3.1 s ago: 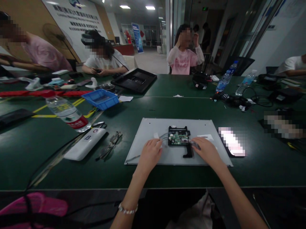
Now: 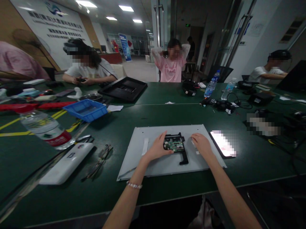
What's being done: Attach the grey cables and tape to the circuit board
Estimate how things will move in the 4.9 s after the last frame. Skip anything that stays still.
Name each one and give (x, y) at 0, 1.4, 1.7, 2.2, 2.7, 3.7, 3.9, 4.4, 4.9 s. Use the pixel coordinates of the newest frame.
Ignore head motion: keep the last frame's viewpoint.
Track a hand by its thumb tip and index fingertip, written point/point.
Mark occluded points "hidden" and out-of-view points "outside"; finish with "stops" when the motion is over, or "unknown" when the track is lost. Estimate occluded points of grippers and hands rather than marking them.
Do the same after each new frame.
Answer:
right hand: (194, 139)/(191, 137) (195, 139)/(192, 138) (188, 134)/(186, 133) (178, 135)/(176, 136) (179, 136)/(175, 136) (178, 136)/(175, 136) (178, 136)/(175, 137) (185, 136)/(182, 133) (200, 150)/(196, 143)

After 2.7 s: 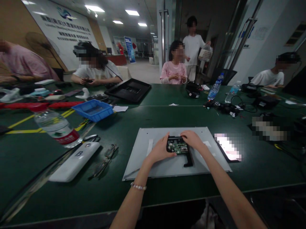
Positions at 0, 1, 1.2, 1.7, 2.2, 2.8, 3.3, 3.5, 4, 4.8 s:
short grey tape piece: hidden hidden hidden hidden (207, 151) (204, 149) (189, 149) (189, 148) hidden hidden
right hand: (184, 137)/(179, 137) (182, 137)/(180, 138) (183, 137)/(180, 138) (190, 137)/(186, 135) (204, 152)/(201, 145) (203, 148)/(200, 146) (192, 149)/(189, 149) (191, 150)/(188, 150) (194, 146)/(190, 143) (177, 134)/(175, 134)

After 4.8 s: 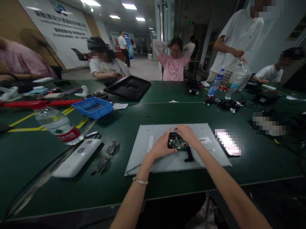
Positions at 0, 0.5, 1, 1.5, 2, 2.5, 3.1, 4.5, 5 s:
long white tape strip: (151, 143) (151, 143) (151, 143) (151, 143) (151, 143) (151, 143) (151, 143) (152, 144) (157, 147)
short grey tape piece: hidden hidden (196, 146) (202, 140) (207, 143) (200, 142) hidden hidden hidden
left hand: (176, 151)/(171, 128) (176, 151)/(171, 128) (177, 150)/(171, 127) (177, 150)/(172, 128) (178, 145)/(173, 128) (175, 140)/(172, 127) (181, 149)/(183, 138) (154, 140)/(155, 138) (156, 141)/(156, 142)
right hand: (177, 130)/(175, 131) (176, 133)/(173, 131) (194, 148)/(190, 143) (206, 144)/(201, 140) (206, 145)/(204, 139) (203, 144)/(200, 144) (197, 145)/(194, 143) (199, 147)/(195, 145) (200, 146)/(196, 142)

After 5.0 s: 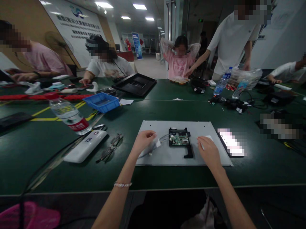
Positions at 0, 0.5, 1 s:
left hand: (156, 135)/(156, 136) (156, 145)/(159, 141) (158, 149)/(158, 139)
right hand: (199, 143)/(196, 139) (167, 155)/(162, 150) (163, 171)/(160, 156)

